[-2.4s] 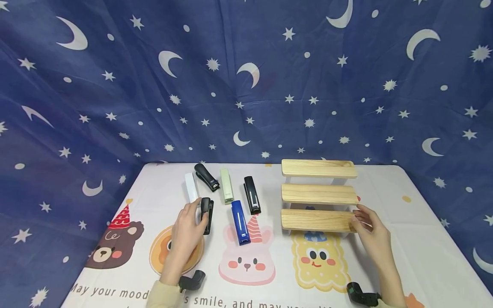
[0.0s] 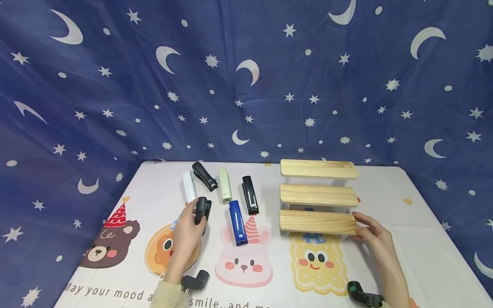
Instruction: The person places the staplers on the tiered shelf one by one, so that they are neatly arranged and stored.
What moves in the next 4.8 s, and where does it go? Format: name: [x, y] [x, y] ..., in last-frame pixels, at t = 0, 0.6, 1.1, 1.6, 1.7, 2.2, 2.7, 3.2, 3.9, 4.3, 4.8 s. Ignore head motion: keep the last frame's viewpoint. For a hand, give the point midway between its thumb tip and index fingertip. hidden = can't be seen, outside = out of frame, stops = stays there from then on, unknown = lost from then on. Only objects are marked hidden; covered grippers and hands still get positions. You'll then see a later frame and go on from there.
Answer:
black stapler: [202, 212] [202, 209] [210, 198] [225, 189] [228, 187] [240, 179] [258, 171] [276, 165] [303, 159] [315, 156] [334, 157]
left hand: [200, 208] [199, 205] [208, 196] [223, 186] [225, 185] [238, 175] [253, 167] [272, 160] [299, 154] [312, 152] [331, 151]

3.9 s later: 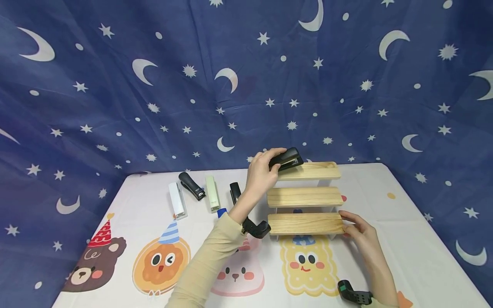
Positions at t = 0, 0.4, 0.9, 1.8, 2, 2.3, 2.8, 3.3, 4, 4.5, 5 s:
black stapler: [284, 162] [296, 159] [314, 158] [331, 162] stops
left hand: [282, 157] [294, 154] [312, 153] [329, 156] [328, 156] [328, 157] [327, 158] [317, 158] [289, 163] [265, 172] [244, 195]

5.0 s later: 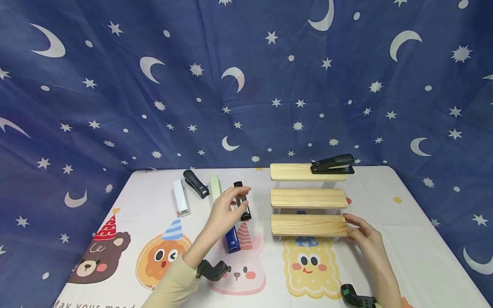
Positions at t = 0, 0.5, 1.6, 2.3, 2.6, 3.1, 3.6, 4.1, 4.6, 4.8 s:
blue stapler: [232, 234] [232, 234] [226, 228] [225, 226] [225, 227] [225, 228] [225, 229] [225, 220] [231, 206] [234, 199]
left hand: [249, 195] [234, 211] [228, 224] [231, 223] [231, 222] [229, 224] [230, 224] [229, 216] [233, 202] [236, 197]

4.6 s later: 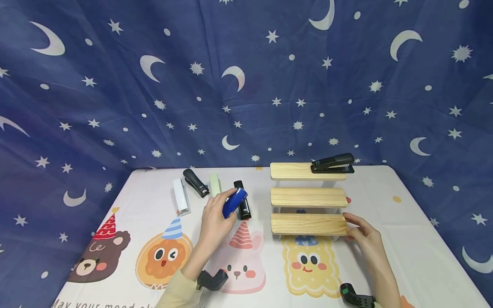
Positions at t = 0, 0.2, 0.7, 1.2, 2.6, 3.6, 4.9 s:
blue stapler: [233, 204] [237, 198] [245, 186] [257, 178] [285, 163] [291, 162] [292, 163]
left hand: [233, 202] [236, 196] [246, 183] [259, 174] [285, 159] [294, 157] [294, 157]

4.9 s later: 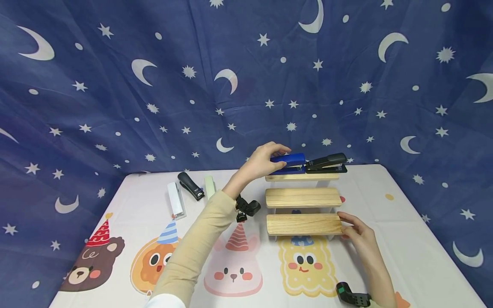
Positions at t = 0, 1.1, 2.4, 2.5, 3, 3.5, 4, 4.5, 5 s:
left hand: [288, 158] [246, 158] [182, 181] [179, 183] [172, 191] [171, 192] [175, 194] [174, 194] [173, 197]

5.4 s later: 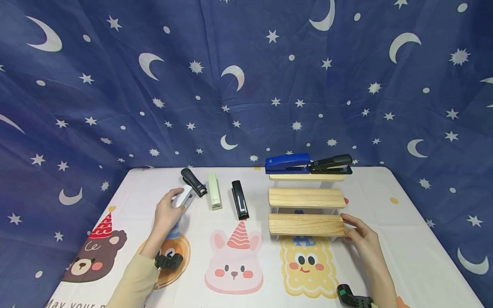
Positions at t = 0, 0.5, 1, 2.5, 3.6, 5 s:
white stapler: [184, 198] [193, 200] [197, 199] [245, 190] [299, 188] [335, 188]
left hand: [180, 197] [189, 200] [195, 199] [242, 191] [297, 190] [331, 188]

